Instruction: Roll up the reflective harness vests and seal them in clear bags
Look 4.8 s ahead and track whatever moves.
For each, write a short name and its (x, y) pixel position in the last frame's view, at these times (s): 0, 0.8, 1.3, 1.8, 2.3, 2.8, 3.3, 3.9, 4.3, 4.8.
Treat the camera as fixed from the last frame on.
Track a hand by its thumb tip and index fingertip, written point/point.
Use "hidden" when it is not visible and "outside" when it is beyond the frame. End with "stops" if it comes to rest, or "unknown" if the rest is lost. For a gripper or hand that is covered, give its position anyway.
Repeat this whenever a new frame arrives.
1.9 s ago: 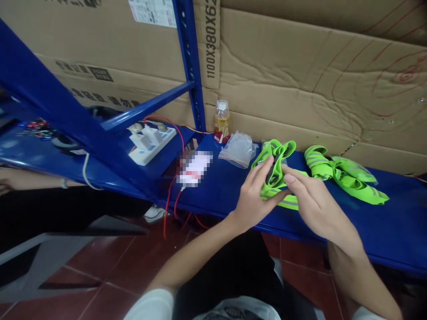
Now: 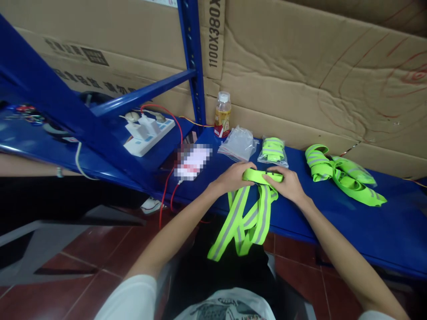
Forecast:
left hand: (254, 185)/(257, 171) (244, 176)/(251, 168) (241, 174)/(245, 169) (249, 187)/(250, 171) (248, 186)/(257, 175) (243, 188)/(257, 180) (244, 183)/(259, 176) (252, 173)/(258, 167) (252, 169)/(258, 173) (253, 179)/(254, 178)
right hand: (264, 177)/(267, 172) (256, 182)/(260, 174) (255, 180)/(253, 161) (261, 174)/(253, 170) (262, 189)/(255, 182) (266, 187)/(262, 188) (259, 186)/(259, 178) (268, 176)/(266, 173) (269, 180)/(271, 182) (267, 183)/(264, 174)

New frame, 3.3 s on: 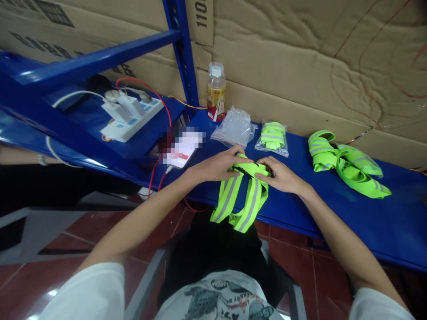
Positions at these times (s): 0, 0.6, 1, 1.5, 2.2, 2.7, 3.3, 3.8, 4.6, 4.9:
neon yellow reflective harness vest: (244, 185) (251, 183) (251, 186) (252, 184) (250, 182) (253, 184) (251, 184) (251, 180) (254, 175) (258, 172)
left hand: (238, 172)/(255, 166) (248, 162)/(255, 156) (248, 157)/(254, 162) (249, 168)/(250, 167) (248, 167)/(257, 149) (244, 163)/(247, 162) (251, 175)/(249, 165) (250, 174)/(256, 155) (251, 171)/(253, 165) (250, 173)/(252, 159)
right hand: (255, 175)/(255, 167) (265, 165)/(264, 162) (266, 170)/(268, 172) (263, 173)/(262, 163) (262, 172)/(265, 161) (266, 172)/(266, 157) (263, 179)/(265, 160) (262, 175)/(263, 162) (260, 177)/(262, 160) (263, 175)/(264, 160)

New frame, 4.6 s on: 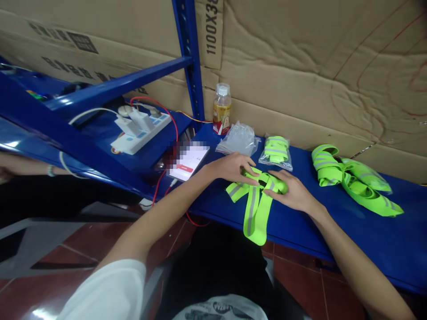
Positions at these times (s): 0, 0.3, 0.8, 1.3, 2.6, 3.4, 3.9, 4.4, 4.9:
neon yellow reflective harness vest: (259, 188) (262, 186) (261, 186) (260, 186) (274, 189) (277, 178) (273, 172) (271, 170) (271, 174)
left hand: (255, 185)/(258, 179) (254, 187)/(257, 172) (257, 181)/(257, 175) (252, 186)/(257, 175) (264, 183)/(277, 171) (227, 150)/(236, 150) (246, 143)/(249, 141) (252, 154)/(255, 156) (253, 159)/(253, 158)
right hand: (265, 191)/(266, 173) (268, 188)/(269, 173) (271, 187)/(265, 177) (271, 187)/(267, 170) (272, 190)/(264, 169) (273, 173)/(270, 172) (269, 168)/(266, 167) (268, 165)/(266, 162) (269, 171)/(265, 166)

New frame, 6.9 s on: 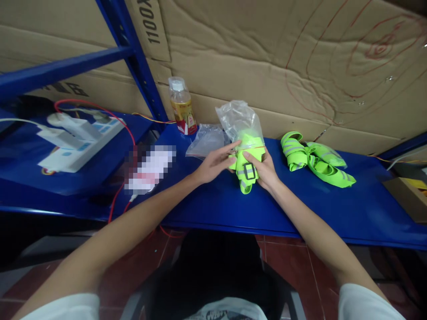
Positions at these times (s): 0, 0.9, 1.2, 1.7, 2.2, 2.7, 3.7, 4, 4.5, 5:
neon yellow reflective harness vest: (248, 162) (238, 152) (234, 151) (238, 149) (240, 149) (240, 149) (241, 149) (241, 148) (248, 156) (242, 171)
clear plastic zip bag: (240, 127) (244, 129) (241, 139) (242, 142) (243, 143) (242, 144) (242, 148) (242, 147) (248, 156) (241, 170)
left hand: (237, 161)/(243, 143) (240, 163)/(232, 138) (234, 152)/(226, 138) (229, 146)/(226, 137) (229, 149)/(229, 141) (231, 149)/(230, 149) (233, 161)/(243, 160) (235, 164)/(248, 159) (245, 178)/(238, 139) (241, 162)/(242, 158)
right hand: (244, 153)/(251, 147) (251, 149)/(252, 142) (232, 168)/(239, 142) (240, 159)/(241, 140) (239, 159)/(240, 144) (234, 171)/(236, 145) (242, 163)/(250, 162) (243, 162)/(254, 165) (258, 154)/(271, 158) (252, 152)/(250, 155)

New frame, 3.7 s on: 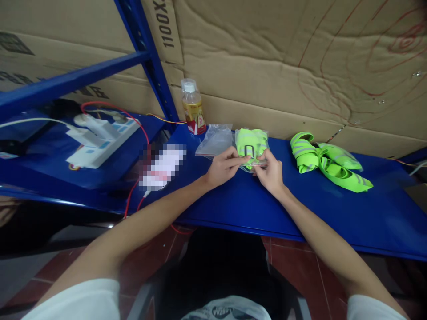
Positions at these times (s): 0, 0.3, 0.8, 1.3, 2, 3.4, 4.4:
neon yellow reflective harness vest: (250, 148) (250, 147) (257, 156) (250, 171) (248, 183) (245, 187) (246, 176)
clear plastic zip bag: (251, 148) (251, 147) (256, 156) (249, 170) (246, 182) (244, 185) (246, 174)
left hand: (241, 160)/(252, 160) (243, 164)/(257, 159) (254, 178)/(247, 139) (250, 162)/(250, 158) (250, 158)/(248, 166) (249, 162)/(250, 163) (244, 149)/(242, 150)
right hand: (250, 163)/(258, 162) (252, 162)/(263, 165) (268, 154)/(281, 158) (262, 152)/(259, 155) (256, 162)/(252, 167) (252, 160)/(256, 161) (257, 158)/(256, 154)

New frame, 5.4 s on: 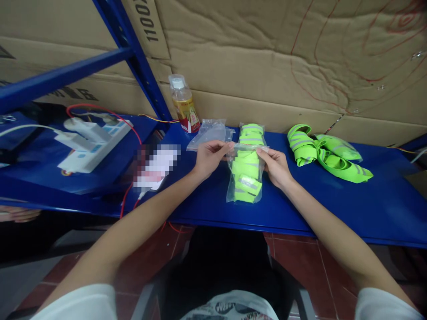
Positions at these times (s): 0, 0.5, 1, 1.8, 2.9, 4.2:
neon yellow reflective harness vest: (246, 175) (246, 173) (245, 174) (240, 172) (245, 182) (248, 186)
clear plastic zip bag: (246, 173) (245, 171) (244, 172) (240, 170) (245, 180) (248, 185)
left hand: (236, 144)/(231, 149) (236, 144)/(232, 149) (234, 142)/(232, 144) (231, 139)/(227, 148) (242, 152)/(239, 154) (245, 158)/(242, 159)
right hand: (256, 148)/(252, 148) (257, 146)/(254, 147) (257, 146)/(256, 149) (258, 147)/(258, 149) (251, 155)/(253, 153) (249, 159)/(250, 156)

